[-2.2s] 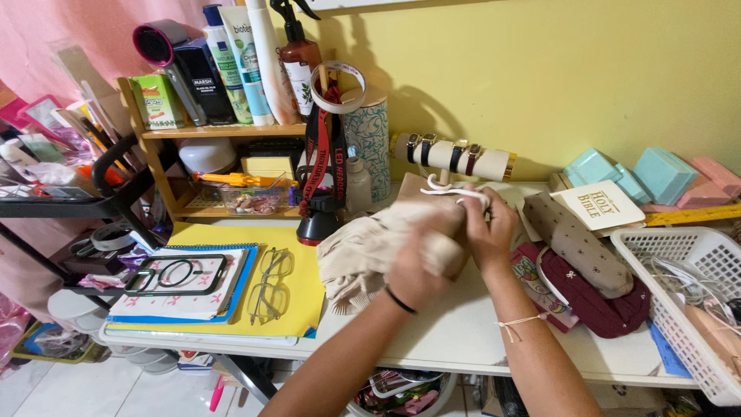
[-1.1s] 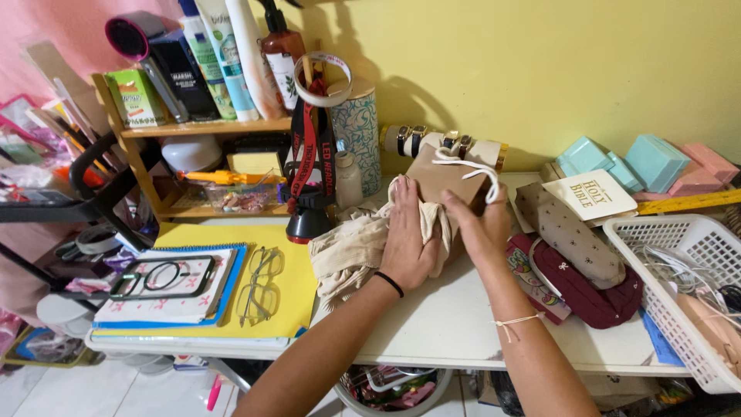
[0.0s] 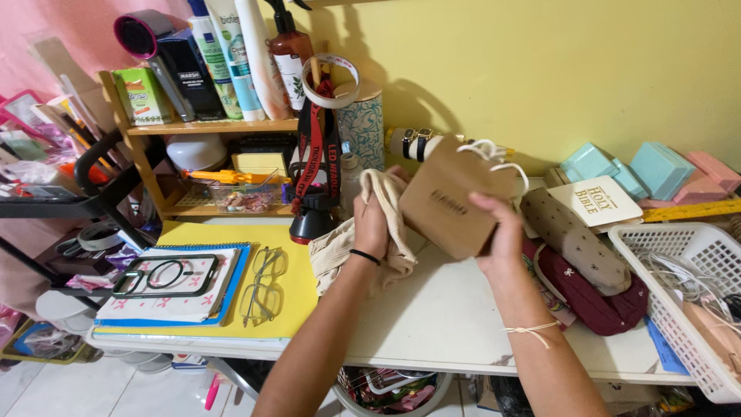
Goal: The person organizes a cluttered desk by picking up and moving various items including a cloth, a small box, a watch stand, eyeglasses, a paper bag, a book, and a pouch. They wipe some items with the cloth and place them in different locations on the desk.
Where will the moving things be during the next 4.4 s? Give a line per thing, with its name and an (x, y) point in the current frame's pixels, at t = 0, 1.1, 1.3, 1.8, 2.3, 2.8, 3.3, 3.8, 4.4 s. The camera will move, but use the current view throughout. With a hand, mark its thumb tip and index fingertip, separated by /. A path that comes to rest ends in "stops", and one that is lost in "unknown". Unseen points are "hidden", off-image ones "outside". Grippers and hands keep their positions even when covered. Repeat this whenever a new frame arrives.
beige cloth: (359, 234) (364, 257) stops
brown Casio paper bag: (456, 199) (445, 217) (443, 217) (447, 215) (454, 203) (418, 201) (427, 203) (464, 201) (540, 199)
left hand: (377, 184)/(393, 173) (431, 234)/(432, 213) (425, 228)/(420, 202) (431, 251)/(427, 202) (404, 191)/(404, 214) (397, 191)/(409, 186) (410, 197)/(405, 194) (443, 233)/(426, 196) (490, 210)/(457, 162)
right hand: (478, 195)/(471, 181) (470, 214)/(497, 177) (447, 247)/(470, 189) (453, 232)/(471, 187) (447, 209)/(512, 183) (444, 207)/(458, 188) (475, 211)/(473, 199) (523, 198)/(494, 196) (572, 165)/(545, 176)

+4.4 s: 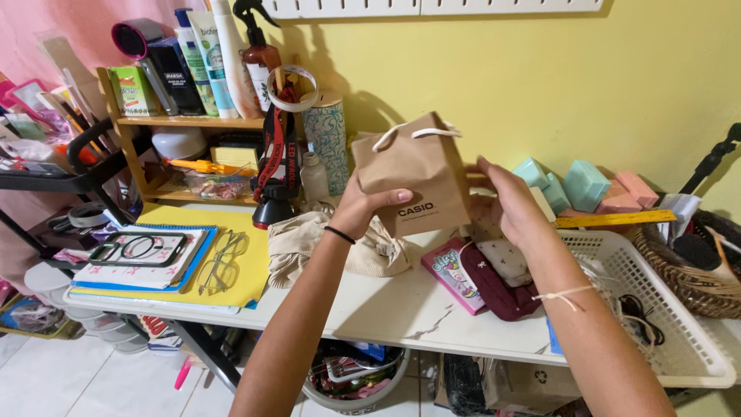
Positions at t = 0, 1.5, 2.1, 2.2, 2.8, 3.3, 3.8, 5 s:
beige cloth: (324, 246) (324, 246) (324, 246) (319, 254) (302, 211) (340, 199) (332, 224) (325, 220)
brown Casio paper bag: (413, 177) (397, 194) (401, 201) stops
white Holy Bible: (542, 205) (516, 210) (517, 196) (527, 187) (463, 192) (370, 226) (355, 214) (372, 215)
left hand: (406, 196)/(390, 158) (400, 224)/(377, 181) (404, 245)/(373, 225) (402, 250)/(373, 228) (278, 167)/(291, 175) (342, 191)/(344, 185) (321, 186)/(337, 200) (323, 181)/(335, 192)
right hand: (482, 165)/(464, 174) (524, 202)/(556, 212) (524, 189)/(551, 186) (541, 179)/(571, 176) (525, 160)/(505, 155) (373, 194)/(373, 195) (348, 205)/(365, 194) (387, 202)/(394, 199)

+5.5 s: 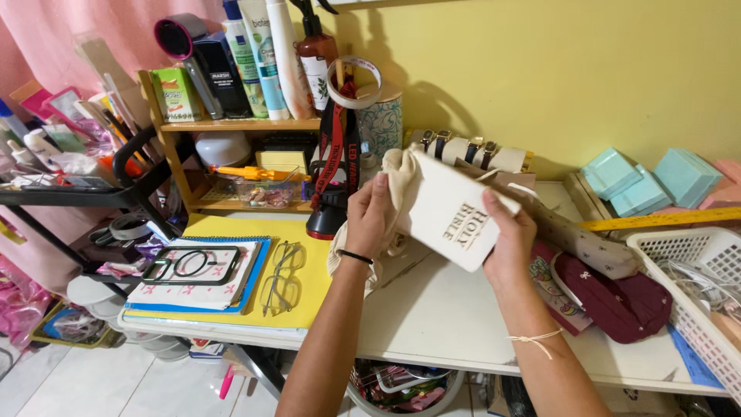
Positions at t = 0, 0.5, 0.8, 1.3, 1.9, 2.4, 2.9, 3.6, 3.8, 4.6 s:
beige cloth: (388, 208) (382, 221) (416, 224) (419, 215) (406, 218) (393, 219) (396, 212) (409, 227) (413, 236) (409, 260)
white Holy Bible: (454, 211) (467, 198) (448, 185) (457, 184) (487, 189) (470, 193) (478, 200) (525, 186) (536, 186) (507, 178)
left hand: (378, 178)/(396, 176) (372, 179)/(367, 174) (488, 242)/(494, 216) (485, 229)/(496, 210) (431, 194)/(418, 171) (429, 187)/(435, 172) (426, 183)/(435, 173) (464, 244)/(486, 225) (449, 247)/(462, 238) (467, 224)/(467, 207)
right hand: (491, 195)/(487, 192) (519, 187)/(507, 181) (518, 195)/(503, 189) (528, 189)/(513, 184) (550, 189)/(518, 178) (472, 205)/(470, 198) (492, 204)/(480, 194) (543, 186)/(516, 180) (561, 189)/(533, 179) (529, 191)/(507, 171)

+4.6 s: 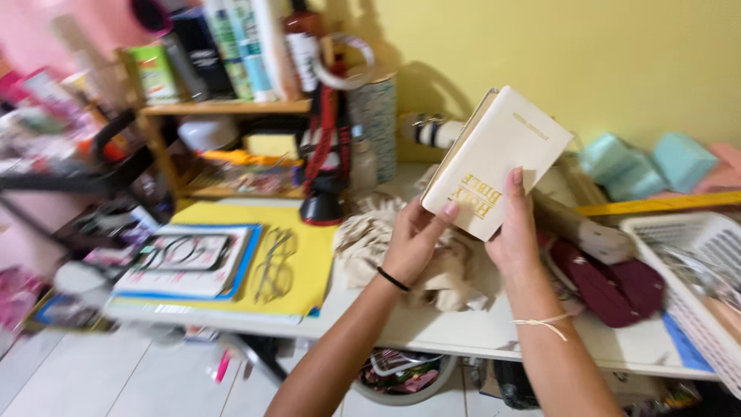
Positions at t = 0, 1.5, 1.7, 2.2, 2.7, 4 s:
white Holy Bible: (496, 162) (172, 250) (193, 252) (190, 262) (186, 263) (169, 263)
clear phone case with dark rim: (179, 251) (190, 180) (198, 176) (176, 233) (170, 250) (166, 253)
left hand: (455, 210)/(456, 192) (130, 265)/(142, 265) (155, 263)/(166, 263) (157, 266)/(174, 286) (150, 275)/(168, 284) (436, 266)/(401, 234)
right hand: (518, 175)/(496, 155) (216, 205)/(239, 179) (225, 202)/(246, 179) (191, 259)/(207, 215) (193, 289)/(185, 211) (550, 223)/(561, 199)

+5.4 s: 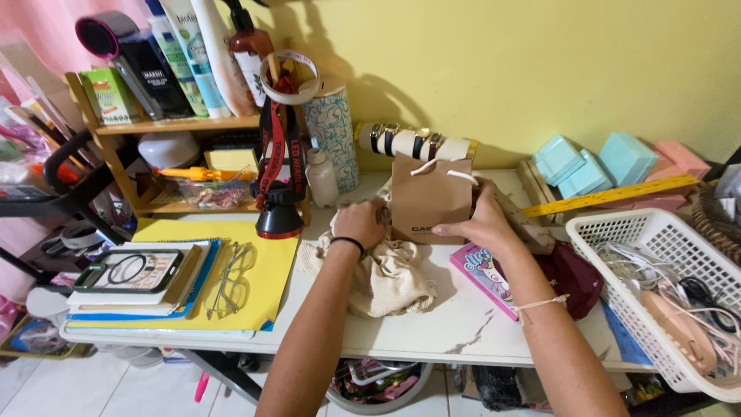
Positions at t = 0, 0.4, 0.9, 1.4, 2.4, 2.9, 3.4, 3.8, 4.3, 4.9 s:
beige cloth: (376, 269) (370, 267) (369, 274) (369, 274) (369, 274) (369, 274) (369, 274) (369, 274) (366, 280) (392, 271)
brown Casio paper bag: (432, 200) (429, 207) (413, 211) (386, 200) (371, 160) (352, 147) (347, 144) (392, 171) (492, 133) (488, 138)
watch stand with watches: (415, 142) (415, 142) (415, 142) (415, 142) (462, 135) (436, 142) (426, 138) (365, 144) stops
left hand: (379, 222)/(383, 207) (366, 211)/(367, 208) (405, 229)/(390, 161) (381, 217)/(356, 166) (378, 182)/(329, 147) (358, 178)/(315, 155) (352, 176)/(299, 154) (393, 187)/(347, 144) (372, 230)/(346, 212) (383, 211)/(380, 197)
right hand: (435, 233)/(469, 177) (437, 237)/(456, 179) (432, 239)/(451, 184) (480, 165)/(498, 151) (520, 140)/(521, 128) (488, 134)/(483, 132) (479, 147)/(498, 145) (425, 199)/(421, 137) (486, 154)/(510, 111) (481, 159)/(522, 123)

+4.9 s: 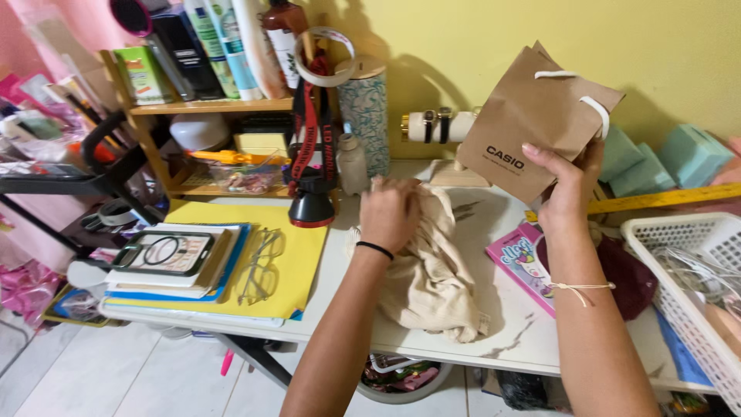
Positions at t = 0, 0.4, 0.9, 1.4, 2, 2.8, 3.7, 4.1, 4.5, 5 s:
beige cloth: (423, 266) (445, 285) (429, 305) stops
brown Casio paper bag: (537, 127) (478, 144) (367, 183) (402, 183) (389, 173) (333, 189) (365, 182) stops
small white spray bottle: (351, 161) (351, 161) (351, 161) (350, 154) (341, 159) (313, 244) (427, 169) (434, 67) (428, 87) hidden
left hand: (415, 203)/(413, 187) (460, 241)/(455, 216) (402, 250)/(409, 257) (361, 157)/(356, 147) (354, 185)/(345, 177) (313, 224)/(303, 213) (435, 145)/(434, 127) (420, 55)/(417, 35) (427, 63)/(423, 56) (414, 89)/(414, 84)
right hand: (529, 151)/(578, 112) (491, 160)/(528, 119) (405, 184)/(408, 159) (439, 195)/(439, 167) (432, 188)/(430, 146) (382, 199)/(394, 152) (443, 215)/(454, 196) (454, 199)/(463, 183) (450, 201)/(459, 182) (444, 207)/(447, 196)

